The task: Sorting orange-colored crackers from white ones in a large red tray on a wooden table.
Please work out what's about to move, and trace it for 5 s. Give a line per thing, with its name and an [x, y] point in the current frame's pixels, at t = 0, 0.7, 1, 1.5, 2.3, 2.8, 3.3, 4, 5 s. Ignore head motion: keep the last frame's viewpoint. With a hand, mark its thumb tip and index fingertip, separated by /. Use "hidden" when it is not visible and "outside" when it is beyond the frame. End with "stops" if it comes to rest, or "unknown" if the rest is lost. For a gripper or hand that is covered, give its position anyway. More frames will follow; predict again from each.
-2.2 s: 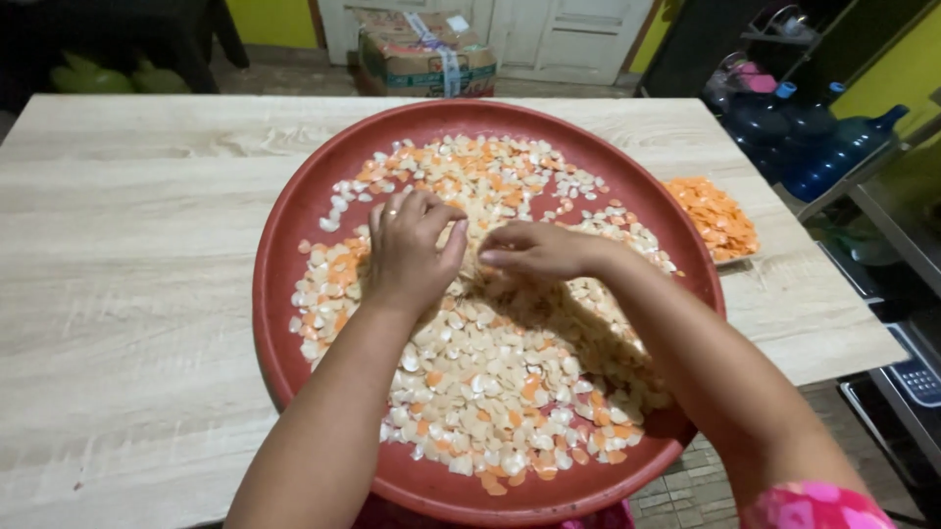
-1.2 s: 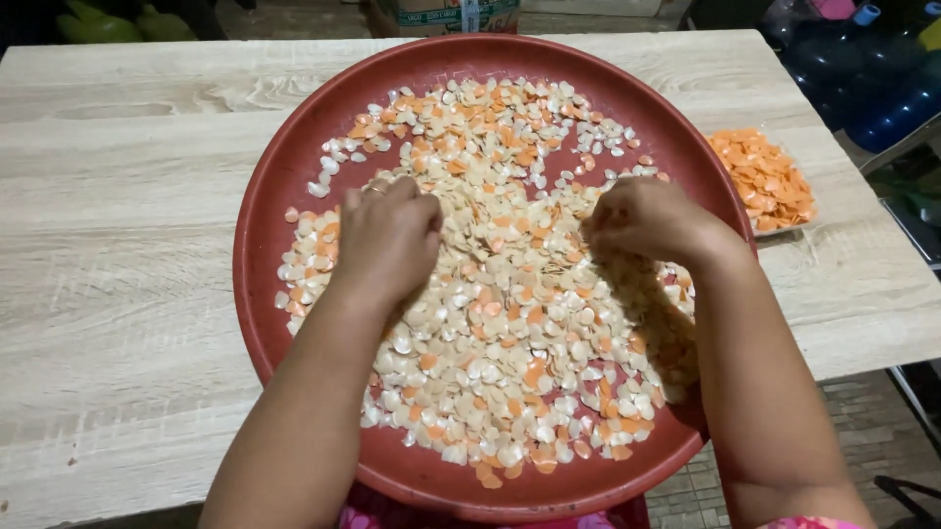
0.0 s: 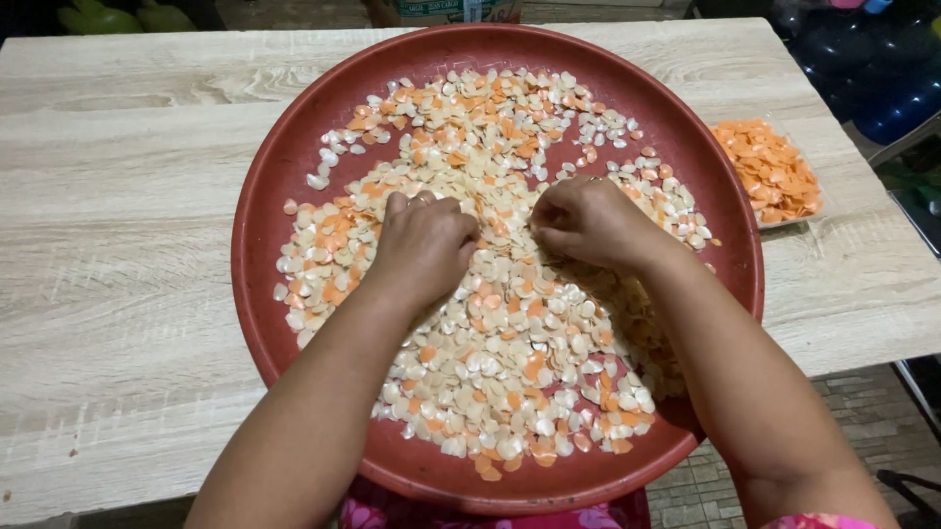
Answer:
left hand: [471, 251]/[473, 249] [482, 235]/[483, 235] [479, 228]/[478, 224] [476, 233]/[479, 231] [470, 217]/[479, 224] [469, 250]/[471, 246] [468, 246]/[464, 250] [439, 195]/[413, 192] [480, 243]/[484, 251]
right hand: [541, 244]/[543, 227] [543, 242]/[544, 228] [546, 229]/[548, 228] [501, 254]/[490, 236] [552, 191]/[544, 194] [501, 294]/[495, 276] [506, 272]/[495, 258] [566, 213]/[555, 196] [497, 247]/[485, 241]

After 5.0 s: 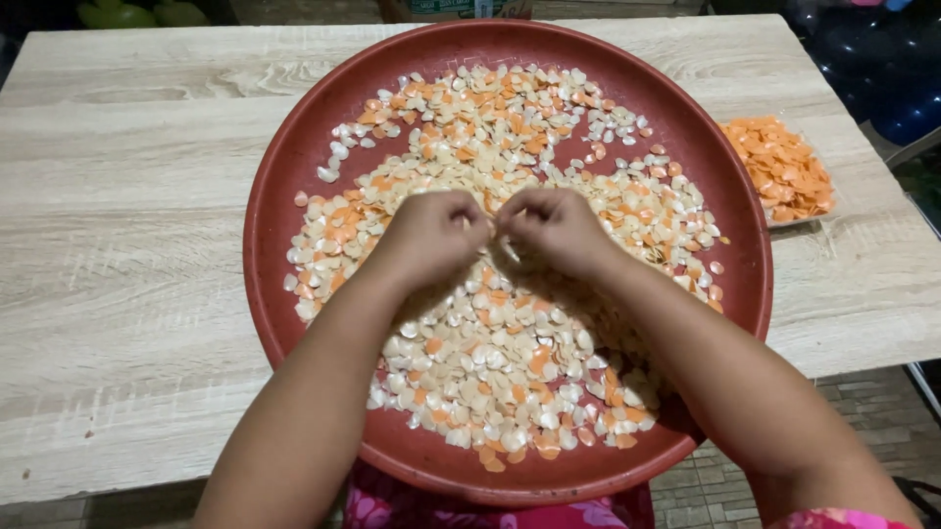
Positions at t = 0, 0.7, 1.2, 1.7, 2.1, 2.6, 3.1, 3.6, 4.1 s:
left hand: [487, 232]/[491, 241] [470, 182]/[476, 203] [508, 231]/[506, 230] [495, 297]/[489, 296] [470, 208]/[476, 209] [477, 210]/[480, 203] [505, 235]/[508, 236] [536, 264]/[545, 255] [540, 266]/[543, 267]
right hand: [504, 237]/[492, 231] [495, 292]/[497, 286] [523, 282]/[518, 275] [517, 290]/[514, 279] [578, 214]/[572, 206] [564, 201]/[559, 191] [542, 273]/[538, 265] [627, 164]/[616, 172] [566, 267]/[569, 266]

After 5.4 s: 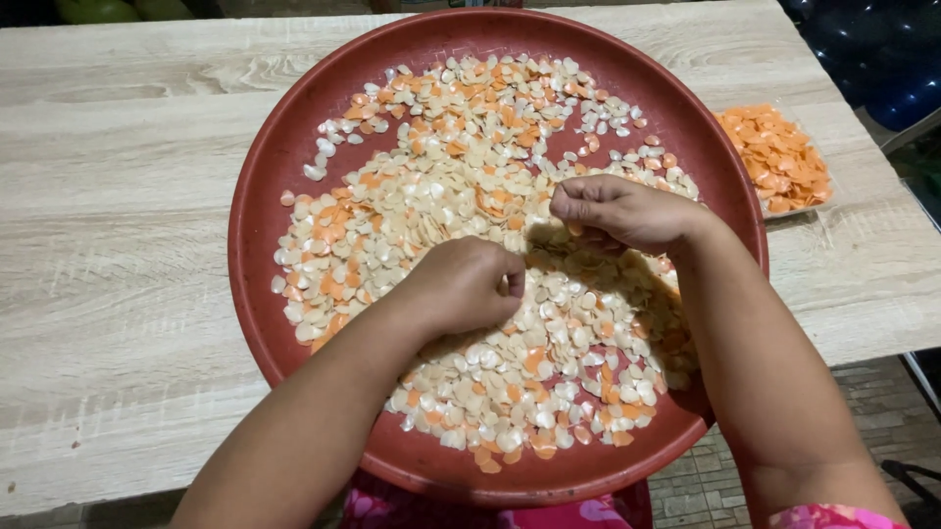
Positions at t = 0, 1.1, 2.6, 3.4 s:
small handful of orange crackers: [575, 229] [529, 240] hidden hidden
left hand: [515, 309]/[511, 306] [421, 159]/[445, 153] [553, 246]/[547, 189] [454, 190]/[469, 158]
right hand: [556, 198]/[576, 225] [522, 212]/[516, 209] [759, 113]/[780, 116] [620, 154]/[624, 136]

